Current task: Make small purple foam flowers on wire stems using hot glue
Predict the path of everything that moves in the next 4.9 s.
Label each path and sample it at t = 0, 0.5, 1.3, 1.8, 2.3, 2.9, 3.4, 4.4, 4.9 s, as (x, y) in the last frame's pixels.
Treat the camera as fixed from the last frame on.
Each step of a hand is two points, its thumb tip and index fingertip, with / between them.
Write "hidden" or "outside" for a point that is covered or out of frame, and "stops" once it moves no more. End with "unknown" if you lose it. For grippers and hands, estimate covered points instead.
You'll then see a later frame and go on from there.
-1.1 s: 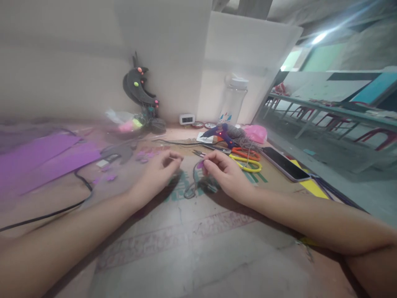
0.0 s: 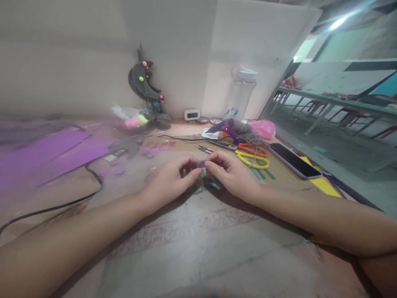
wire stem with purple foam flower: (201, 166) (201, 169) (202, 172) (205, 175) (203, 174) stops
small metal snips: (207, 150) (207, 150) (207, 150) (208, 154) (221, 165) (217, 173) (218, 173) (215, 173) (214, 173)
left hand: (201, 169)/(201, 172) (197, 171)/(196, 174) (200, 173)/(199, 173) (199, 176)/(199, 175) (199, 175)/(199, 175) (198, 177)/(198, 176) stops
right hand: (205, 163)/(206, 169) (205, 167)/(204, 165) (211, 149)/(210, 144) (215, 154)/(209, 153) (225, 168)/(213, 164) (219, 175)/(210, 171) (219, 175)/(212, 172) (221, 175)/(214, 169) (220, 174)/(214, 169)

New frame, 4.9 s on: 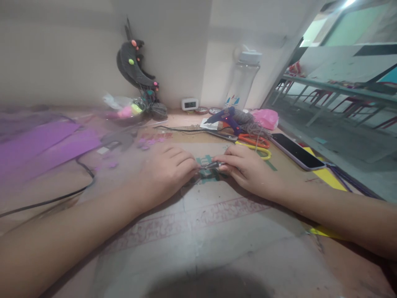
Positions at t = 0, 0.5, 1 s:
wire stem with purple foam flower: (200, 169) (200, 166) (200, 161)
small metal snips: (213, 166) (220, 161) (212, 145)
left hand: (197, 172)/(193, 170) (197, 170)/(193, 168) (197, 162)/(193, 166)
right hand: (219, 166)/(213, 161) (221, 162)/(213, 158) (224, 154)/(214, 140)

